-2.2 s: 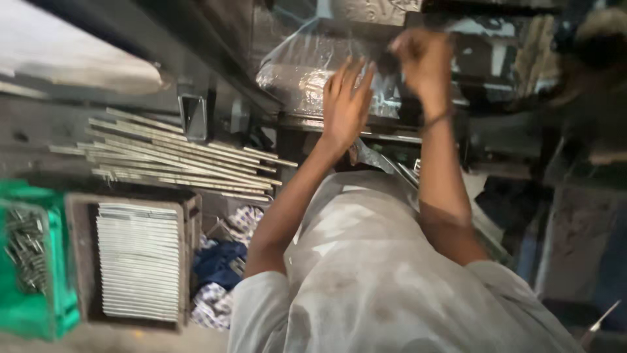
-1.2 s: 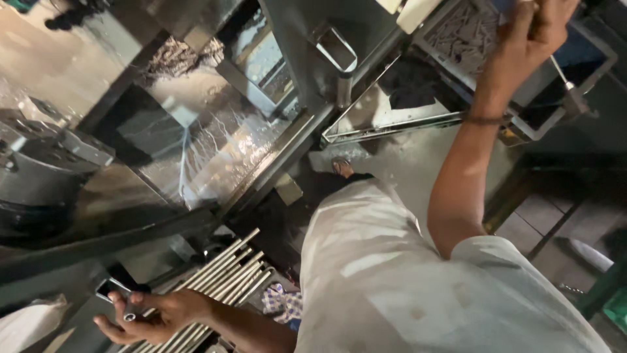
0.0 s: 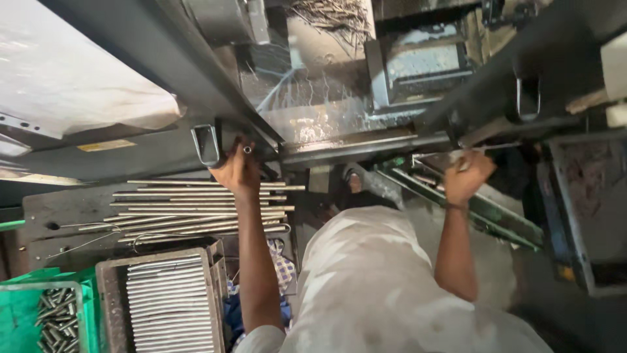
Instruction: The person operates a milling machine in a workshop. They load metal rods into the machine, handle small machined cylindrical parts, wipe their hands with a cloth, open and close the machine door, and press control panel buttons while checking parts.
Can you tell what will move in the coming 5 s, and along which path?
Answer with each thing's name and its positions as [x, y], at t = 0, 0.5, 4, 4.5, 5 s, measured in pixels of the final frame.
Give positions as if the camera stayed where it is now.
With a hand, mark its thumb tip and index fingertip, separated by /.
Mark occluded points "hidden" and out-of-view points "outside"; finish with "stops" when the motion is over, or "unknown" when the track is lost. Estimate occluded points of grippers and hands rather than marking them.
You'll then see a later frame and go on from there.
dark sliding machine door with paper sheets: [137, 93] [137, 93] [166, 124] [211, 113] [329, 70]
short steel tube: [248, 151] [247, 149] [243, 153] [314, 153] [399, 155]
left hand: [247, 144]/[244, 142] [246, 141]/[240, 137] [248, 148]/[244, 143] [319, 151]/[316, 143] [406, 153]/[414, 144]
right hand: [458, 159]/[462, 154] [350, 172]/[350, 177] unknown

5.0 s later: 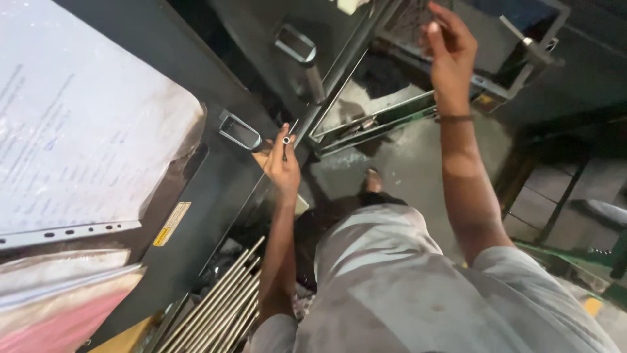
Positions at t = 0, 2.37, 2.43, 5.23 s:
short steel tube: [286, 145] outside outside outside
left hand: [290, 138]/[285, 127] outside outside outside

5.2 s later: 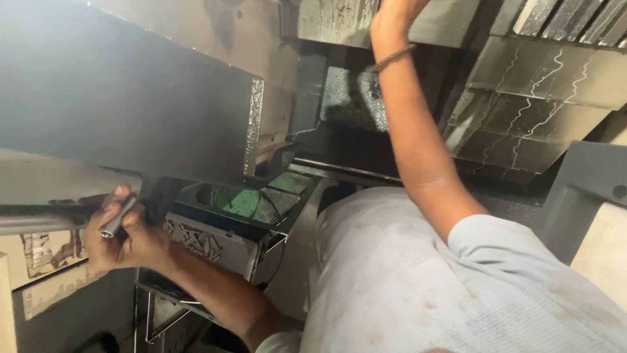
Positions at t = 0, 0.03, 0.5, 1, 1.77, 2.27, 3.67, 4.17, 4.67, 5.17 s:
gray sliding machine door with window: [118, 98] [118, 98] [133, 109] [216, 106] [351, 248] [270, 230] hidden hidden hidden hidden
short steel tube: [118, 217] [118, 218] [130, 222] [306, 273] [382, 255] [411, 248] outside outside [287, 341] [284, 324]
thin deburring tool with dark handle: [210, 302] [210, 302] [210, 302] [210, 302] [210, 302] [210, 302] [257, 347] [265, 326] [266, 305] [261, 313]
left hand: [128, 211]/[113, 205] [128, 214]/[112, 206] [138, 218]/[123, 208] [324, 263]/[319, 256] [555, 326]/[561, 324] [406, 261]/[404, 255] outside outside [283, 316]/[279, 313] [283, 320]/[279, 319]

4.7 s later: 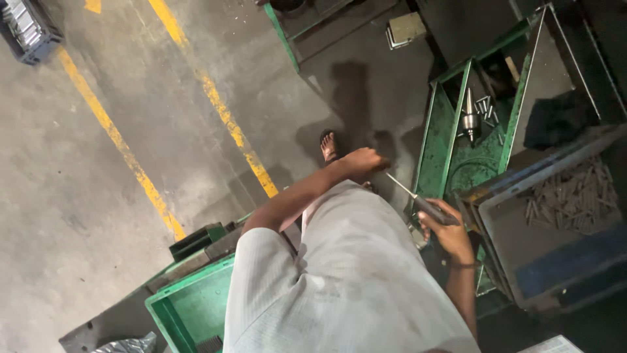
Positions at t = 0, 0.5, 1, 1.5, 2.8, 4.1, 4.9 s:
short steel tube: [359, 160] [369, 160] [357, 146] [385, 160] [342, 82] hidden outside
thin deburring tool with dark handle: [419, 201] [417, 188] [421, 194] [429, 207] [548, 260] hidden hidden
left hand: [379, 172]/[385, 169] [375, 166]/[379, 163] [361, 136]/[363, 131] [384, 164]/[392, 157] [349, 83]/[345, 86] outside outside
right hand: [419, 215]/[420, 205] [419, 199]/[417, 194] [421, 208]/[420, 199] [425, 222]/[427, 211] [438, 190]/[458, 196] outside outside

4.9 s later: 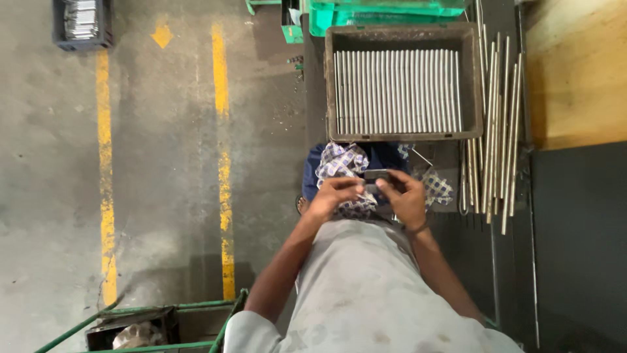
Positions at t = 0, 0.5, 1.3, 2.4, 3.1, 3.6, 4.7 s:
short steel tube: [355, 186] [353, 172] [368, 173] [371, 173] [378, 170] [391, 170] [390, 164]
flat metal snap gauge: [377, 179] [388, 170] [378, 170] [379, 170] [386, 164] [406, 163] hidden
left hand: [357, 189]/[360, 183] [356, 177]/[359, 170] [371, 172]/[373, 168] [370, 177]/[368, 172] [379, 175]/[377, 170] [390, 177]/[390, 167] [389, 163]/[391, 173]
right hand: [380, 183]/[383, 174] [387, 173]/[387, 163] [379, 165]/[377, 161] [383, 165]/[380, 158] [389, 159]/[387, 151] [407, 160]/[407, 151] [393, 162]/[398, 146]

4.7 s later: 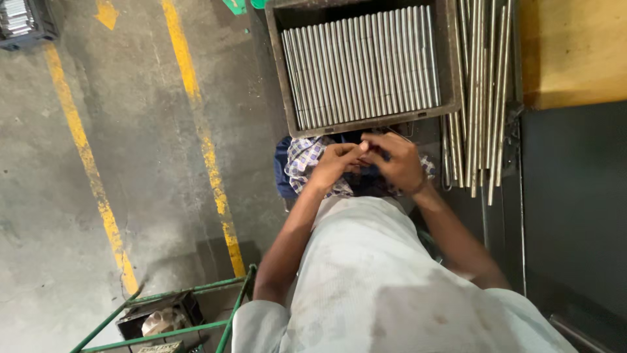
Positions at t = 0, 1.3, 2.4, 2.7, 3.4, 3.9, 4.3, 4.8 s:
short steel tube: [363, 150] [428, 32] hidden hidden hidden hidden hidden hidden
left hand: [363, 149]/[368, 156] [333, 170]/[340, 172] [324, 186]/[315, 177] [317, 178]/[314, 174] [312, 171]/[313, 168] [312, 165]/[310, 167] [313, 164]/[311, 165] [296, 154]/[311, 160]
right hand: [365, 151]/[369, 132] [419, 37]/[419, 15] [360, 156]/[354, 153] [321, 191]/[315, 174] [311, 181]/[310, 175] [319, 185]/[317, 180] [323, 191]/[321, 188] [319, 185]/[314, 180]

